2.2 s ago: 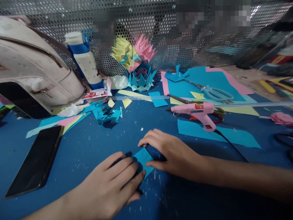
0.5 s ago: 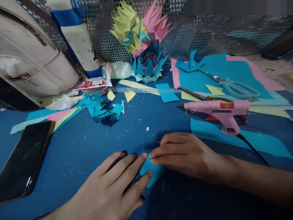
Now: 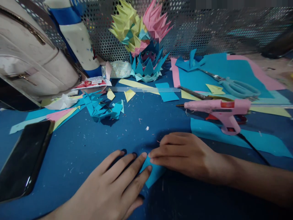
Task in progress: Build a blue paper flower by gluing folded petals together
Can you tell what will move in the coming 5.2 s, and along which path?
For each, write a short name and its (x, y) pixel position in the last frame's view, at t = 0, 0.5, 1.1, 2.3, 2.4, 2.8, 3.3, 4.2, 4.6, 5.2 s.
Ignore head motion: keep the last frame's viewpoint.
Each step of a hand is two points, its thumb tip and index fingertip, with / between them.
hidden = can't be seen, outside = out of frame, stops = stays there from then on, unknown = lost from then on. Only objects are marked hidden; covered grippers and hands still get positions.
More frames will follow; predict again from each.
small folded blue paper petal: (150, 170) (149, 170) (149, 171) (161, 177) (161, 177) (160, 175) (159, 174) (160, 174) stops
left hand: (145, 196)/(152, 169) (143, 189)/(151, 166) (141, 190)/(150, 166) (150, 203)/(160, 179) (151, 204)/(159, 178) (151, 205)/(160, 176) (147, 198)/(156, 172) (148, 198)/(156, 171) (149, 198)/(161, 168) (150, 199)/(163, 170)
right hand: (163, 162)/(154, 162) (157, 165)/(153, 162) (170, 169)/(163, 165) (153, 157)/(155, 164) (152, 160)/(151, 162) (162, 160)/(160, 155) (167, 164)/(160, 166) (166, 167)/(160, 166) (166, 172)/(156, 166) (171, 163)/(176, 167)

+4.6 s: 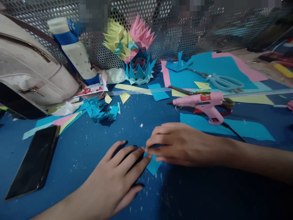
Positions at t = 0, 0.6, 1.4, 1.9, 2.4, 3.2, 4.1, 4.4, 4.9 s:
left hand: (143, 183)/(153, 157) (144, 184)/(155, 159) (142, 185)/(154, 163) (144, 187)/(156, 161) stops
right hand: (156, 159)/(149, 156) (161, 152)/(167, 156) (154, 146)/(151, 144) (156, 159)/(158, 152) (158, 156)/(155, 155) (156, 160)/(154, 155) (171, 167)/(159, 158) (169, 164)/(159, 159) (162, 162)/(157, 155)

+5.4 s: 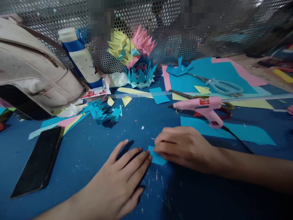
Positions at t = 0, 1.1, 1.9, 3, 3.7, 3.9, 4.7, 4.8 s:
small folded blue paper petal: (156, 156) (156, 158) (159, 159) (159, 158) (161, 168) (158, 166) (153, 163) (153, 163)
left hand: (145, 188)/(154, 161) (144, 182)/(158, 158) (140, 183)/(160, 162) (154, 152)/(153, 148) (161, 180)/(159, 176) (155, 188)/(161, 175) (151, 185)/(160, 175) (150, 184)/(159, 174)
right hand: (159, 151)/(157, 151) (162, 158)/(156, 156) (170, 162)/(173, 161) (163, 155)/(161, 148) (157, 159)/(156, 157) (155, 162)/(154, 156) (160, 158)/(159, 160) (160, 158)/(159, 161)

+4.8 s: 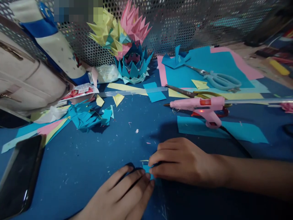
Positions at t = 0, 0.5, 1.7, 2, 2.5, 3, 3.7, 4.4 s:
small folded blue paper petal: (148, 173) (149, 174) (152, 175) (152, 177) (152, 178) (153, 176) (152, 184) (154, 193)
left hand: (145, 198)/(155, 183) (145, 201)/(154, 185) (145, 205)/(155, 187) (144, 210)/(154, 193) (145, 213)/(155, 193) (146, 212)/(152, 193) (139, 196)/(157, 180) outside/(155, 206)
right hand: (156, 170)/(155, 171) (160, 174)/(152, 175) (173, 182)/(173, 179) (156, 173)/(157, 164) (160, 184)/(158, 175) (160, 176)/(151, 165) (161, 187)/(161, 177) (170, 203)/(167, 189)

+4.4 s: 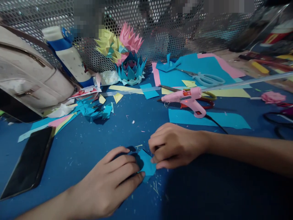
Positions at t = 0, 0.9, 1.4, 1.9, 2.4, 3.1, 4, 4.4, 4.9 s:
left hand: (136, 182)/(146, 176) (133, 192)/(145, 179) (135, 188)/(147, 177) (131, 184)/(143, 172) (131, 185)/(144, 171) (136, 178)/(146, 166) (135, 176)/(145, 164) stops
right hand: (158, 170)/(157, 164) (157, 175)/(151, 161) (156, 169)/(152, 164) (158, 178)/(156, 171) (147, 160)/(149, 157) (149, 150)/(149, 150) (151, 153)/(144, 149) (153, 148)/(148, 150) (151, 154)/(150, 152)

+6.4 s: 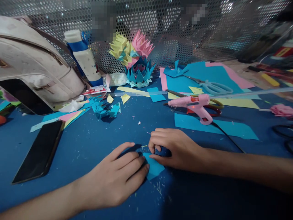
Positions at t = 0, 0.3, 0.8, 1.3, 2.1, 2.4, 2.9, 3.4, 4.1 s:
small folded blue paper petal: (152, 166) (154, 166) (153, 166) (153, 166) (153, 166) (154, 166) (155, 173) (151, 170) (146, 161)
left hand: (140, 175)/(149, 167) (139, 173)/(149, 166) (139, 173)/(149, 164) (139, 173)/(149, 164) (139, 173)/(149, 164) (148, 183)/(152, 172) (148, 178)/(150, 177) (141, 175)/(151, 173) (145, 188)/(156, 180)
right hand: (150, 156)/(155, 154) (152, 155)/(151, 155) (153, 163)/(151, 157) (159, 163)/(155, 158) (161, 164)/(153, 158) (156, 161)/(145, 155) (152, 153)/(147, 153) (151, 159)/(156, 161) (158, 162)/(156, 162)

